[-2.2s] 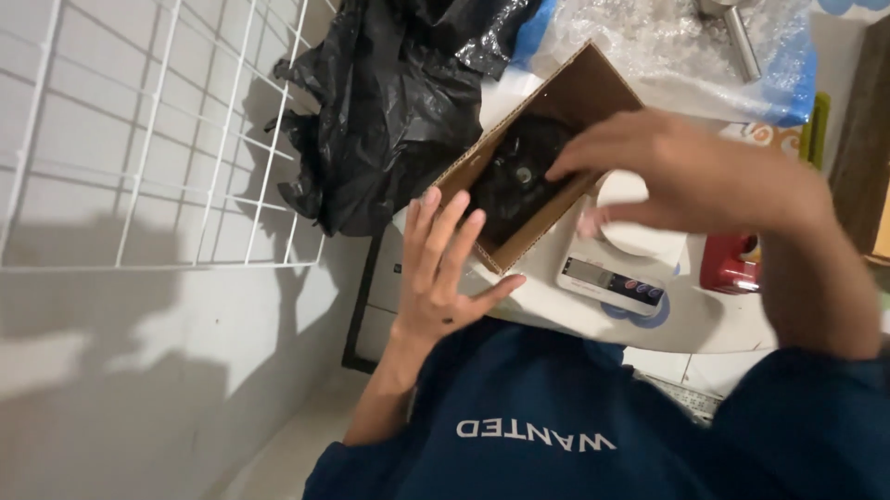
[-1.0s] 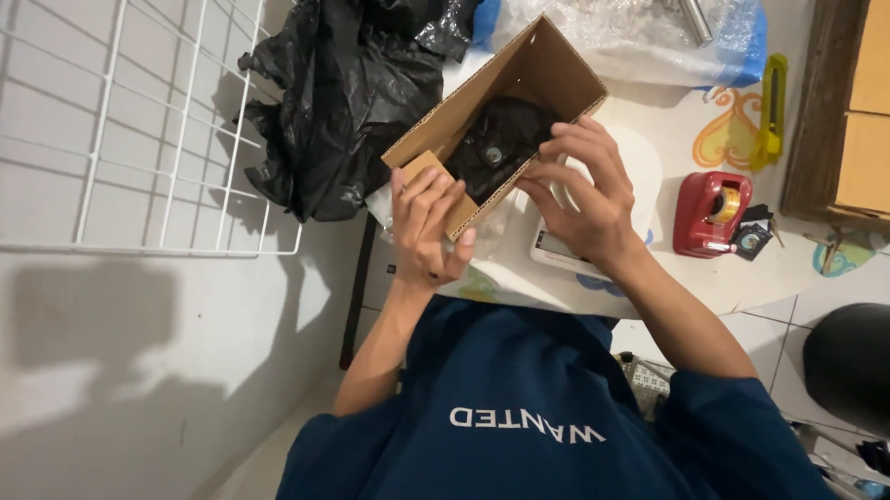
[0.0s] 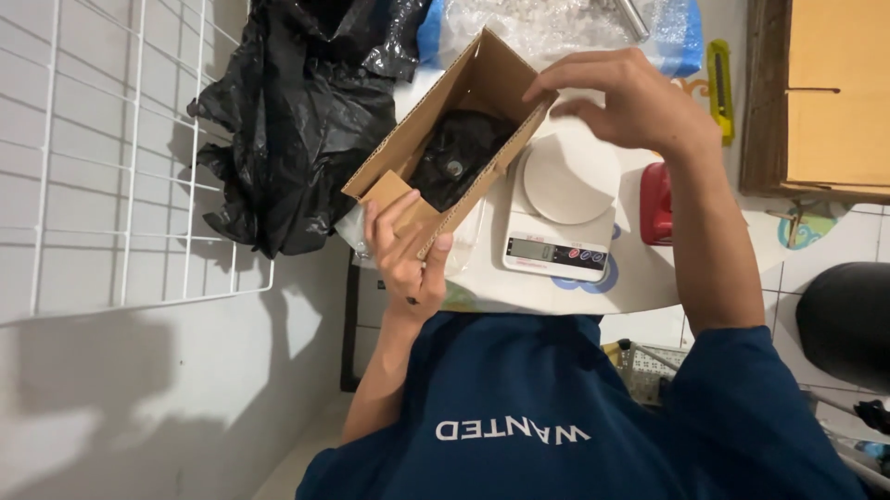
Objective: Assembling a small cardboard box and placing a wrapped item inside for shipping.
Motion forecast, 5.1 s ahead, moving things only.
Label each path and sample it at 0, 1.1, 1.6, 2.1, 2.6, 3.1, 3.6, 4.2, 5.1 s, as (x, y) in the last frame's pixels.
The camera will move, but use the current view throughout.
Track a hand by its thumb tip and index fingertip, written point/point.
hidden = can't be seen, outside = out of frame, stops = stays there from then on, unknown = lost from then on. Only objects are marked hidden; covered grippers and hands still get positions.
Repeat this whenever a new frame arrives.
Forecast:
small brown cardboard box: (453, 143) (446, 153) (443, 149) (456, 154) (454, 146) (455, 140) (440, 142) (433, 148) (433, 151)
left hand: (442, 234)/(442, 221) (458, 244)/(417, 197) (453, 252)/(414, 202) (489, 280)/(436, 214) (466, 256)/(475, 194) (428, 64)/(445, 5) (409, 57)/(407, 48) (414, 41)/(410, 64) (426, 190)/(415, 101)
right hand: (549, 112)/(527, 102) (466, 198)/(450, 165) (467, 209)/(448, 156) (490, 167)/(498, 179) (528, 106)/(525, 108) (523, 67)/(495, 53) (499, 66)/(480, 60) (481, 54)/(463, 88) (470, 52)/(467, 89)

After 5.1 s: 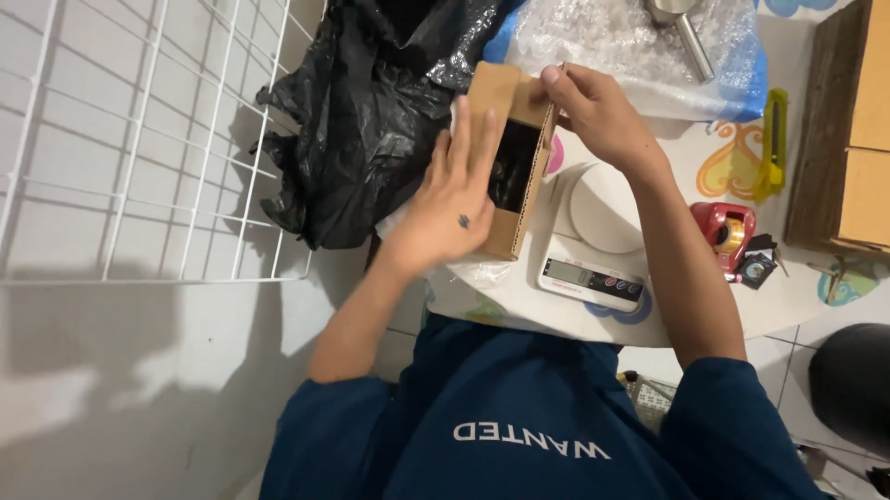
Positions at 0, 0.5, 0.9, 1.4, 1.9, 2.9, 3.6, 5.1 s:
small brown cardboard box: (495, 161) (500, 159) (499, 156) (497, 160) (498, 160) (510, 151) (514, 150) (507, 160)
left hand: (481, 198)/(489, 111) (490, 167)/(482, 112) (477, 181)/(480, 120) (513, 200)/(496, 124) (517, 195)/(495, 126) (523, 195)/(517, 143) (525, 193)/(497, 142) (479, 215)/(480, 182)
right hand: (548, 70)/(536, 105) (518, 92)/(531, 72) (523, 90)/(530, 66) (526, 93)/(531, 71) (511, 116)/(533, 66) (736, 248)/(737, 260) (746, 261)/(730, 274) (511, 200)/(502, 189)

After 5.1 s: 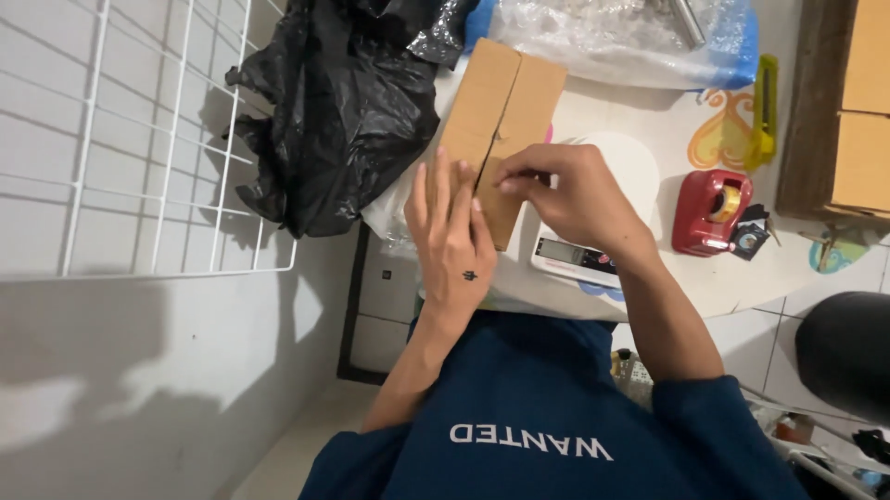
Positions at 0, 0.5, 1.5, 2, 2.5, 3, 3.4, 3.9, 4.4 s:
small brown cardboard box: (498, 142) (498, 141) (499, 142) (505, 143) (514, 138) (516, 134) (508, 138) (500, 138) (500, 137)
left hand: (470, 200)/(470, 165) (468, 197)/(473, 200) (478, 199)/(471, 185) (485, 200)/(477, 187) (492, 192)/(483, 186) (492, 188)/(483, 187) (490, 194)/(480, 185) (484, 193)/(476, 182) (476, 193)/(473, 185)
right hand: (503, 183)/(493, 172) (481, 187)/(472, 164) (501, 190)/(508, 172) (737, 269)/(742, 259) (726, 223)/(715, 233) (713, 251)/(699, 255) (703, 261)/(702, 270) (615, 152)/(620, 143) (525, 97)/(501, 76)

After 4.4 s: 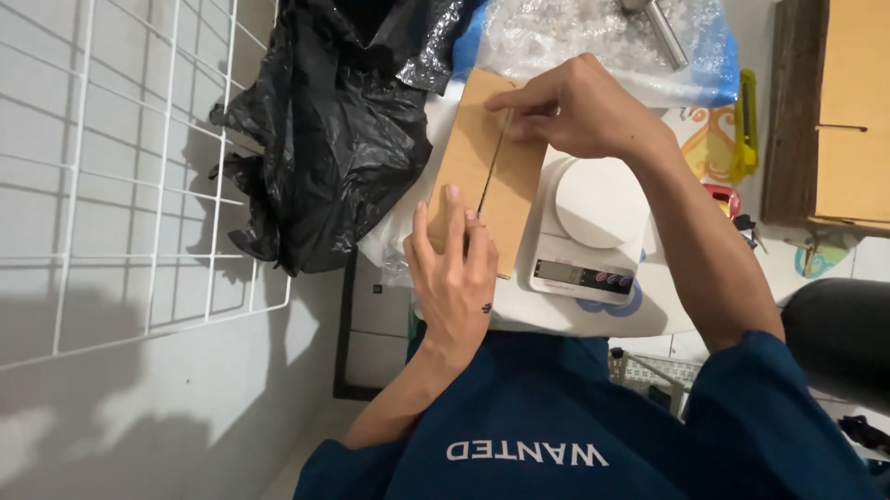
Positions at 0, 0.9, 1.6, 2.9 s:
small brown cardboard box: (494, 169) (494, 170) (496, 173) (533, 198)
left hand: (473, 226)/(470, 218) (470, 222)/(473, 224) (480, 243)/(464, 226) (496, 275)/(440, 213)
right hand: (516, 128)/(492, 108) (510, 136)/(534, 119) (510, 96)/(539, 96) (665, 134)/(630, 155)

